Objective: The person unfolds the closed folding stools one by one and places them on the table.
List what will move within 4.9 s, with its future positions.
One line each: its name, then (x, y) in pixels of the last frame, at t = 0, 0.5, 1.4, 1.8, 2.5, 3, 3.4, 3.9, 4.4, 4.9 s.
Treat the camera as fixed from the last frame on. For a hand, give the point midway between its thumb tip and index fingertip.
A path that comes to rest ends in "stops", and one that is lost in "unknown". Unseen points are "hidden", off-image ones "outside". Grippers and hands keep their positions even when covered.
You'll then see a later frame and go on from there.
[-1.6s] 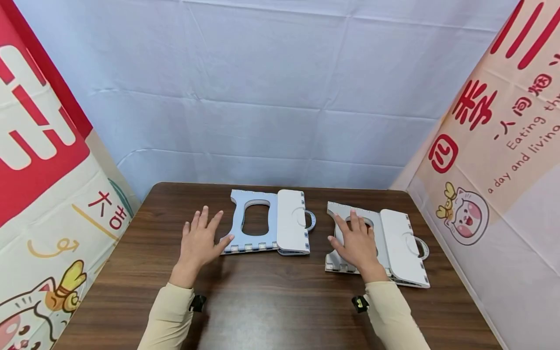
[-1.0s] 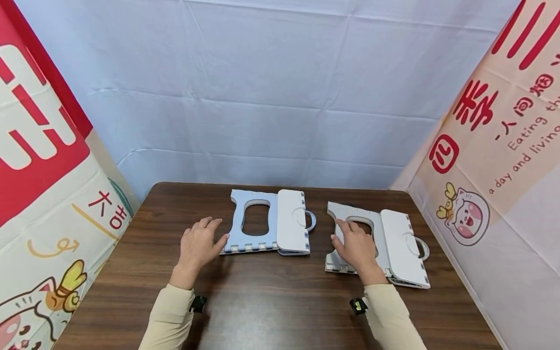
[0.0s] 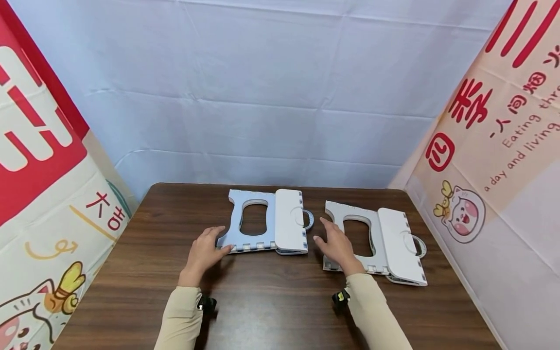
left hand: (236, 236) (234, 237) (237, 240) (236, 242) (236, 242) (234, 243) (234, 244) (234, 246) stops
right hand: (324, 227) (320, 224) (318, 218) (316, 222) (315, 223) (316, 221) (316, 220) (315, 216) (312, 210) (309, 204)

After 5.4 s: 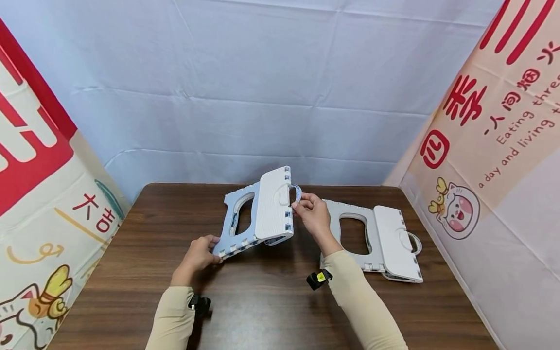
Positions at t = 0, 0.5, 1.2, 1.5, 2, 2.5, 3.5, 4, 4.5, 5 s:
blue and white folding stool: (257, 212) (254, 210) (251, 208) (251, 208) (249, 207) (246, 206) (242, 205) (238, 204) (235, 203) (231, 203)
right hand: (302, 199) (297, 194) (291, 193) (290, 193) (283, 191) (274, 187) (257, 181) (251, 180) (245, 178) (240, 178)

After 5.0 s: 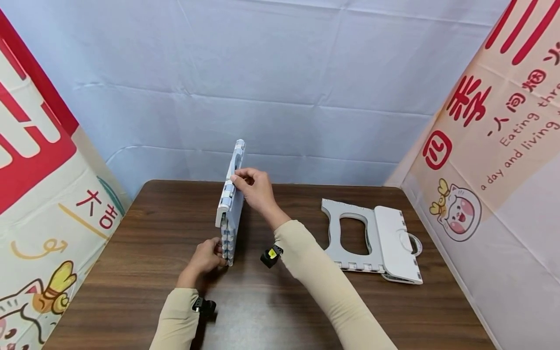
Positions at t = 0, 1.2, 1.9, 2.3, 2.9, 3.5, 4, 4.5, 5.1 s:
left hand: (232, 256) (231, 245) (232, 238) stops
right hand: (239, 176) (236, 176) (236, 176) (236, 176) (237, 187) (243, 207) (242, 218) (236, 229) (231, 233)

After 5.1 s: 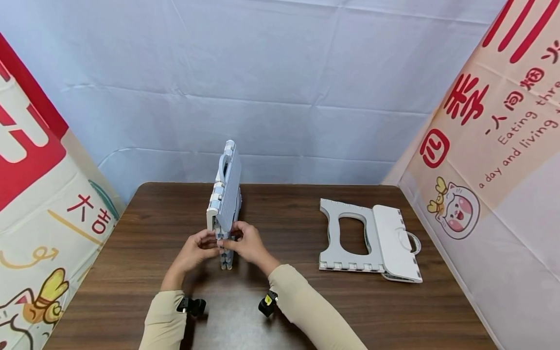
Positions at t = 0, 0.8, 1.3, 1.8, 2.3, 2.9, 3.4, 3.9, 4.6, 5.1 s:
left hand: (228, 243) (228, 244) (224, 243) (221, 243) (218, 242) (213, 242) (209, 239) (207, 239) (203, 238) (202, 238)
right hand: (229, 235) (232, 236) (235, 236) (239, 237) (243, 237) (244, 236) (245, 236) stops

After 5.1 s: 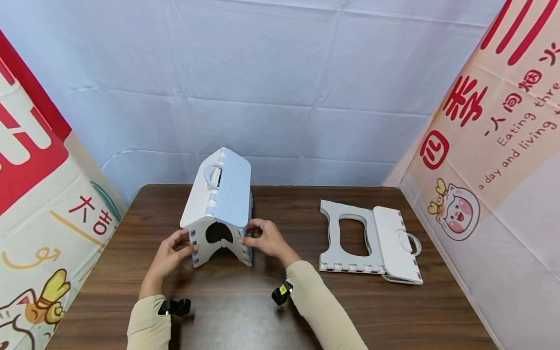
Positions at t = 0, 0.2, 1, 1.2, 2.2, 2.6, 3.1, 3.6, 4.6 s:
left hand: (203, 239) (204, 239) (197, 231) (197, 228) (210, 214) (211, 213) (210, 210) (212, 211) (216, 215)
right hand: (249, 236) (249, 235) (252, 215) (249, 213) (230, 207) (229, 208) (229, 209) (230, 209) (233, 210)

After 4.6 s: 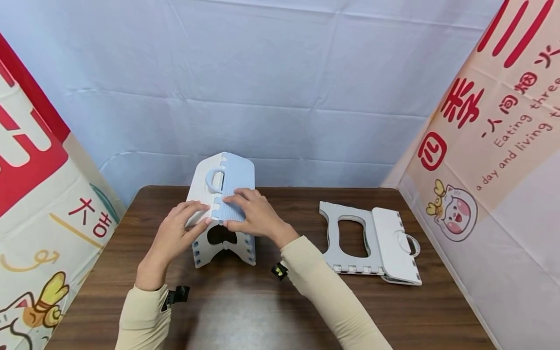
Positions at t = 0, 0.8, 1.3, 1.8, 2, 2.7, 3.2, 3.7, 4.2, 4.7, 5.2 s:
left hand: (216, 216) (219, 220) (219, 219) (219, 219) (225, 220) (256, 221) (277, 223) (291, 226) (302, 233) (310, 241) (315, 247)
right hand: (232, 212) (232, 215) (232, 215) (234, 214) (244, 213) (269, 214) (288, 214) (305, 216) (318, 220) (330, 223) (343, 228)

